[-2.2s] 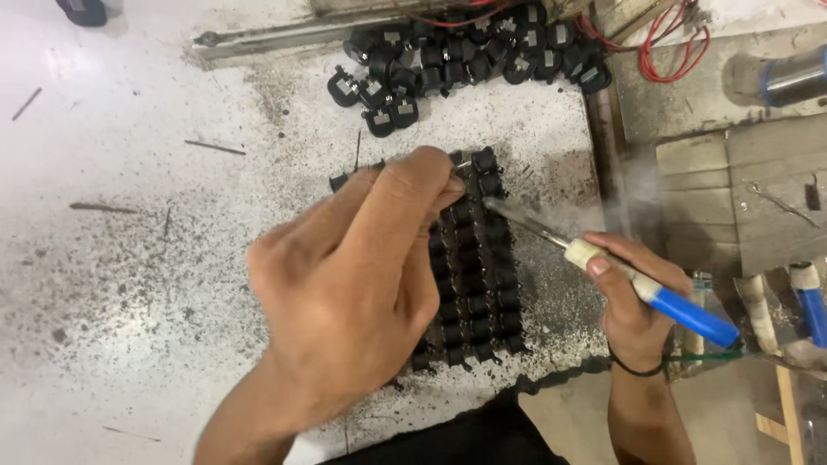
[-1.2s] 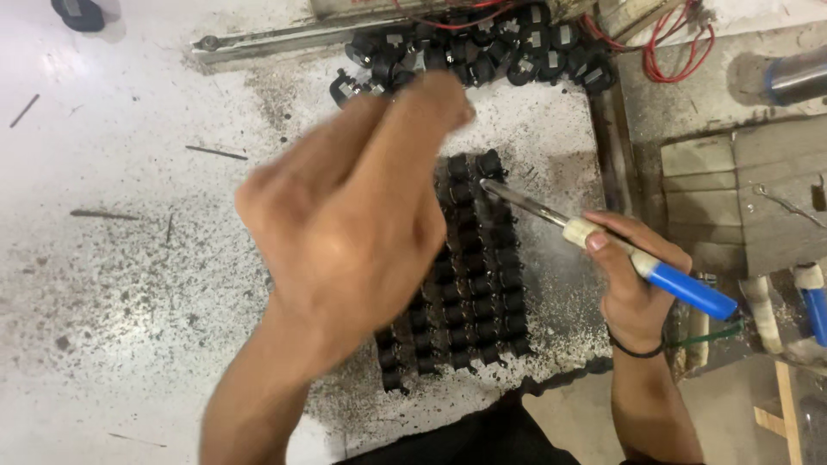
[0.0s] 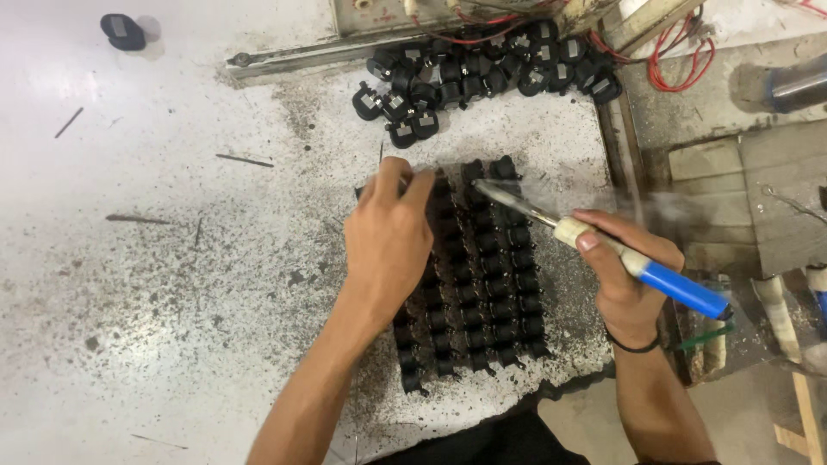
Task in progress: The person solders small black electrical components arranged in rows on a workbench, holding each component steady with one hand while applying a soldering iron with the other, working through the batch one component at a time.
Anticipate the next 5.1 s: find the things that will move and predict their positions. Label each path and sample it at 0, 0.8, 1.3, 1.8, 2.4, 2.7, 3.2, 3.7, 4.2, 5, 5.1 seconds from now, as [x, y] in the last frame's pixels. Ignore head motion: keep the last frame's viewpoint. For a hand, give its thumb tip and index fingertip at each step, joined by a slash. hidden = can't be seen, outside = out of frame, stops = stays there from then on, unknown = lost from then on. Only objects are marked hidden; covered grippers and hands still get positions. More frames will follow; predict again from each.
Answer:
soldering iron with blue and cream handle: [600, 247] [574, 235] [617, 246] [591, 259] [602, 280] [599, 285] [613, 286] [607, 310] [622, 318] [588, 356] [596, 345]
thin solder wire: [472, 182] [453, 192] [457, 201] [461, 210] [454, 226] [466, 233] [468, 244] [470, 254] hidden hidden hidden
left hand: [405, 196]/[423, 172] [433, 213]/[439, 206] [417, 204]/[421, 196] [440, 243]/[445, 223] [418, 255]/[436, 228] [444, 256]/[452, 235] [442, 236]/[444, 231] [449, 276]/[461, 251] [450, 262]/[451, 251] [461, 296]/[469, 278] [455, 288]/[461, 271]
right hand: [582, 229]/[582, 212] [547, 225]/[547, 200] [598, 231]/[595, 206] [564, 249]/[564, 225] [583, 270]/[581, 243] [579, 279]/[579, 252] [583, 277]/[582, 250] [588, 304]/[588, 276] [588, 309]/[592, 279] [556, 342]/[562, 315] [568, 336]/[572, 309]

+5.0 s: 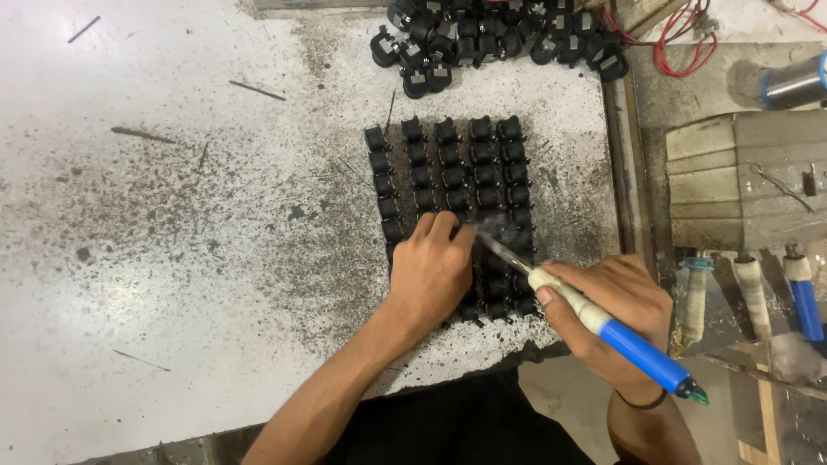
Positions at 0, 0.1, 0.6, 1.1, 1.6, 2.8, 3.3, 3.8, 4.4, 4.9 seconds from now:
soldering iron with blue and cream handle: [575, 304] [583, 295] [596, 330] [598, 325] [588, 321] [581, 317] [579, 348] [579, 359] [560, 362] [586, 377]
thin solder wire: hidden hidden [471, 257] [476, 255] [469, 255] hidden [464, 281] [465, 281] [462, 287] [460, 293]
left hand: [454, 253]/[464, 236] [450, 242]/[458, 225] [453, 275]/[462, 255] [453, 263]/[462, 254] [454, 272]/[456, 266] [452, 258]/[454, 251] [446, 291]/[454, 278] [447, 289]/[454, 280] [448, 297]/[460, 282] [433, 308]/[449, 288]
right hand: [545, 290]/[553, 265] [557, 286]/[563, 261] [583, 323]/[584, 298] [576, 312]/[579, 285] [563, 307]/[568, 281] [556, 311]/[562, 284] [566, 337]/[569, 311] [558, 347]/[564, 318] [533, 348]/[544, 325] [573, 365]/[577, 338]

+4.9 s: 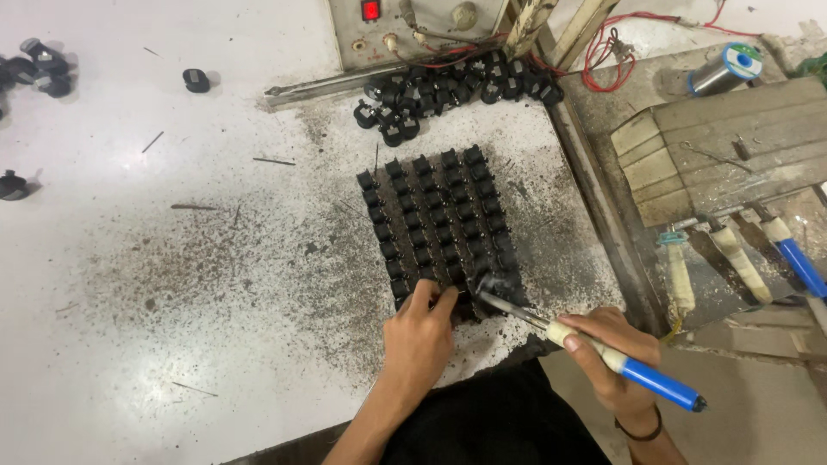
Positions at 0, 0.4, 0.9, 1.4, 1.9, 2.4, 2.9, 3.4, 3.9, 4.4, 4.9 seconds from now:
soldering iron with blue and cream handle: [588, 346] [585, 351] [556, 356] [592, 386] [570, 383] [576, 384] [556, 382] [539, 395] [561, 345] [545, 356] [557, 323]
thin solder wire: [461, 292] [466, 296] [468, 308] [469, 319] [451, 321] [432, 322] [442, 323] [427, 307] [408, 288] [442, 297] [405, 282]
left hand: [440, 310]/[451, 289] [451, 312]/[458, 296] [461, 312]/[470, 292] [452, 335]/[460, 314] [461, 340]/[470, 318] [417, 333]/[421, 316] [429, 343]/[432, 320] [437, 343]/[440, 324] [383, 323]/[389, 287] [428, 322]/[433, 298] [382, 301]/[391, 279]
right hand: [573, 337]/[572, 313] [564, 342]/[565, 318] [537, 351]/[541, 327] [575, 377]/[573, 352] [552, 371]/[550, 351] [559, 377]/[557, 351] [536, 373]/[537, 348] [521, 380]/[524, 356] [547, 338]/[545, 315] [524, 341]/[523, 323] [542, 315]/[538, 296]

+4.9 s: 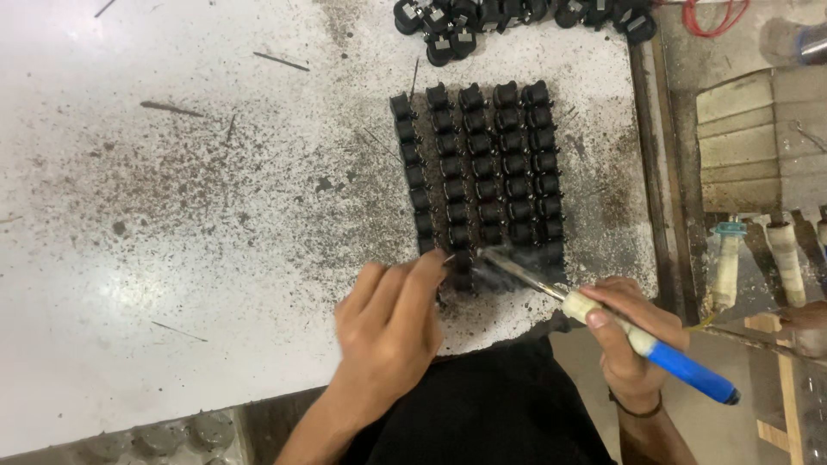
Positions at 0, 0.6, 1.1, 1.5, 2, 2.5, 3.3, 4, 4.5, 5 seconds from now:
soldering iron with blue and cream handle: [610, 324] [603, 321] [594, 319] [603, 303] [604, 288] [573, 288] [600, 257] [594, 250] [576, 258] [605, 232]
thin solder wire: [448, 260] [466, 247] [471, 246] [468, 247] [469, 219] [469, 210] [470, 196] [469, 194] [466, 165] [462, 119]
left hand: [416, 276]/[433, 255] [446, 268]/[455, 244] [449, 276]/[461, 247] [441, 271]/[455, 248] [442, 244]/[455, 223] [448, 240]/[462, 220] [442, 210]/[454, 196] [445, 222]/[452, 203] [451, 221]/[458, 207] [424, 169]/[439, 143]
right hand: [595, 313]/[591, 289] [589, 309]/[589, 283] [569, 299]/[575, 277] [570, 287]/[574, 266] [587, 279]/[589, 260] [548, 281]/[555, 257] [584, 250]/[588, 227] [568, 236]/[575, 213] [545, 242]/[552, 217] [591, 215]/[589, 200]

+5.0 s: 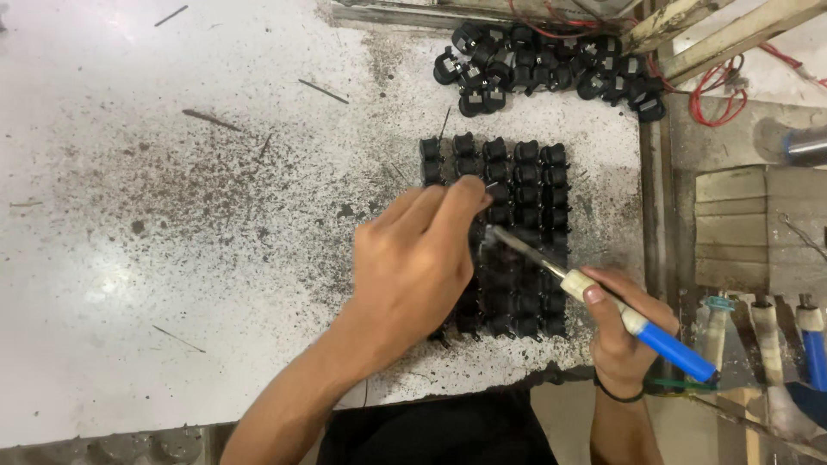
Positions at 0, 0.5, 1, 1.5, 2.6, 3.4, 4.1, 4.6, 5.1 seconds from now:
soldering iron with blue and cream handle: [605, 302] [595, 288] [615, 273] [603, 263] [609, 257] [595, 215] [606, 199] [598, 190] [619, 185]
thin solder wire: [491, 186] [484, 221] [481, 210] [478, 199] hidden hidden [479, 150] [467, 152] [455, 154]
left hand: [448, 225]/[467, 204] [458, 247]/[465, 230] [451, 232]/[469, 220] [450, 218]/[460, 203] [445, 171]/[465, 154] [465, 196]/[469, 187] [450, 172]/[457, 162] [467, 170]/[471, 156] [437, 135]/[444, 126]
right hand: [593, 284]/[591, 269] [573, 272]/[580, 252] [600, 257]/[599, 237] [588, 251]/[592, 234] [596, 246]/[598, 230] [571, 204]/[579, 184] [591, 186]/[591, 170] [574, 178]/[580, 160] [599, 177]/[599, 157]

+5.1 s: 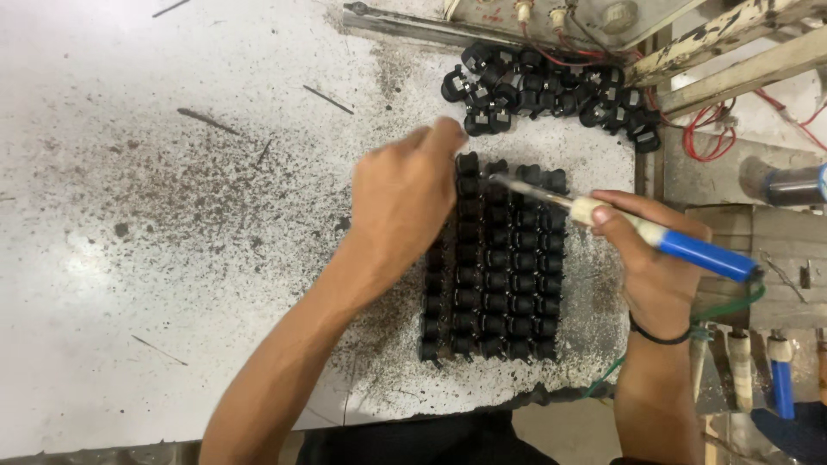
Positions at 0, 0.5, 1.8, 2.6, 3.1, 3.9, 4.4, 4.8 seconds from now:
soldering iron with blue and cream handle: [618, 222] [565, 233] [565, 260] [560, 254] [554, 293] [543, 283] [559, 327] [557, 322]
thin solder wire: [457, 175] [445, 176] [444, 200] [439, 213] [437, 221] [438, 237] [438, 248] [440, 247]
left hand: [442, 158]/[449, 150] [417, 196]/[424, 186] [426, 216]/[432, 205] [426, 211]/[434, 201] [414, 230]/[426, 218] [427, 230]/[436, 221] [417, 256]/[426, 245] [425, 260]/[432, 244]
right hand: [598, 212]/[599, 192] [550, 221]/[557, 200] [552, 248]/[555, 226] [536, 245]/[543, 222] [539, 283]/[544, 260] [516, 270]/[526, 252] [542, 314]/[549, 291] [537, 305]/[547, 282]

